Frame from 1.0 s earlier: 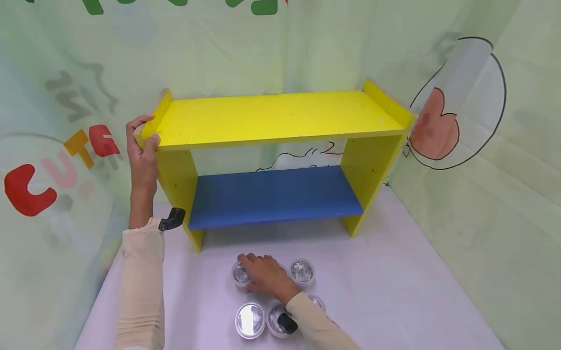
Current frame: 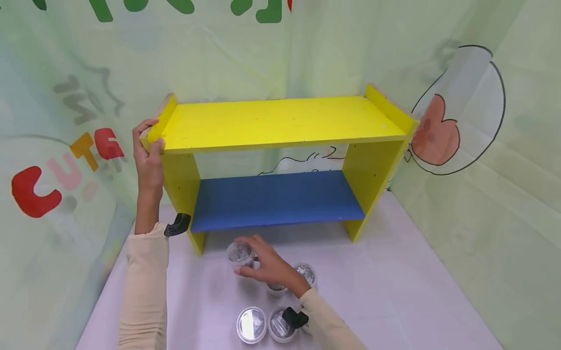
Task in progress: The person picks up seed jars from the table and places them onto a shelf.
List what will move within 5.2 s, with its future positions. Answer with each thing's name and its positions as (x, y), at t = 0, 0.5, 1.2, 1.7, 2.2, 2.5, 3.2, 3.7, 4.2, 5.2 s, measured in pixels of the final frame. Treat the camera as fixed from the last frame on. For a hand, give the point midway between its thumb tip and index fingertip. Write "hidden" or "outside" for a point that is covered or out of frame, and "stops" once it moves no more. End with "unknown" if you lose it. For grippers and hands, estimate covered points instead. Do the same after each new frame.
clear seed jar with purple label: (240, 258) (244, 240) (237, 204) (222, 158) (204, 136) (206, 127) stops
right hand: (248, 255) (252, 236) (244, 198) (237, 154) (222, 131) (223, 122) (227, 129) (228, 132) (238, 141) (278, 213)

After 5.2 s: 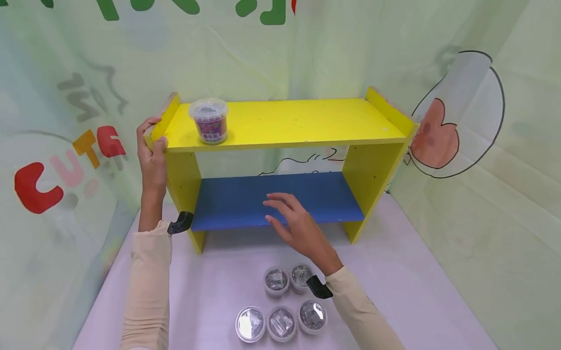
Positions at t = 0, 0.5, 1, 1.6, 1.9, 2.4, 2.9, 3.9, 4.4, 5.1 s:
clear seed jar with purple label: (276, 282) (276, 282) (276, 282) (276, 282) (276, 282) (276, 282) (276, 279) (274, 277) (278, 258) (279, 254)
right hand: (279, 212) (290, 245) (295, 269) (292, 279) (289, 279) (287, 279) (287, 279) (284, 275) (286, 253) (287, 249)

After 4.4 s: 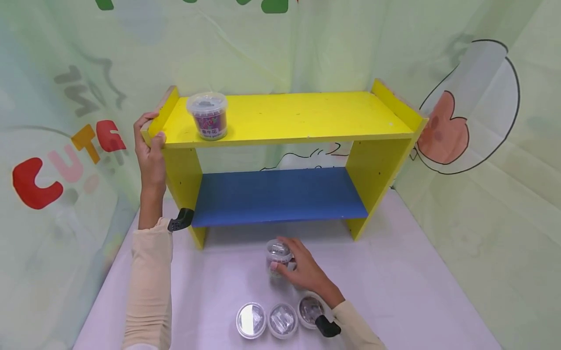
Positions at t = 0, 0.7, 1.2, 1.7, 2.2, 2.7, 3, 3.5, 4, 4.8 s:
clear seed jar with purple label: (279, 257) (281, 253) (279, 243) (279, 226) (289, 198) (294, 162) (301, 134) (297, 123) (295, 117) (293, 115)
right hand: (288, 251) (289, 247) (290, 240) (293, 224) (302, 197) (310, 160) (317, 134) (313, 123) (313, 120) (312, 126)

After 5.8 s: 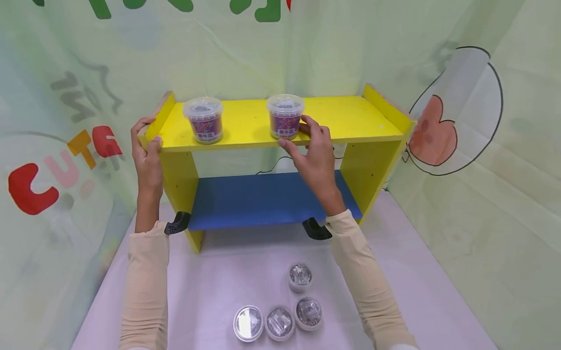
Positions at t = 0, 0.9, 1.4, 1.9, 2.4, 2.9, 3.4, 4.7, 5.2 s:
right hand: (304, 129) (322, 160) (318, 201) (310, 260) (313, 273) stops

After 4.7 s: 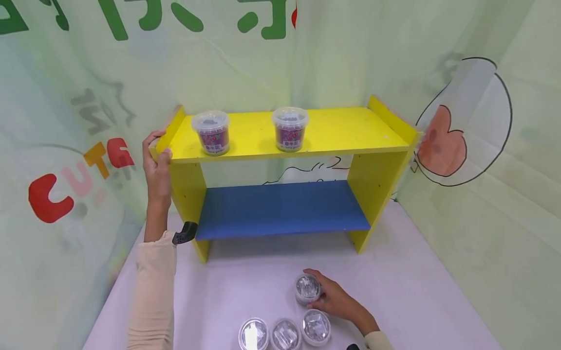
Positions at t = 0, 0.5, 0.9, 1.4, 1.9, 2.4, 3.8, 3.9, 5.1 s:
clear seed jar with purple label: (307, 290) (307, 290) (308, 288) (309, 281) (311, 270) (316, 263) (364, 176) (367, 169) (363, 131)
right hand: (317, 287) (318, 286) (319, 283) (321, 274) (323, 266) (327, 259) (378, 178) (381, 170) (382, 130)

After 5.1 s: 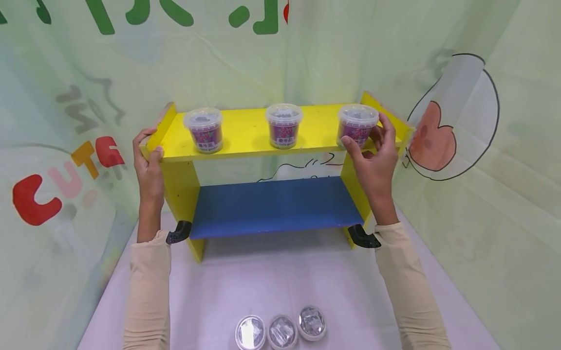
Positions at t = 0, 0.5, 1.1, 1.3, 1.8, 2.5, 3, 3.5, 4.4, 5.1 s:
right hand: (375, 126) (373, 137) (370, 133) (369, 133) (369, 134) (369, 133) (369, 135) (370, 144) (331, 192) (269, 288)

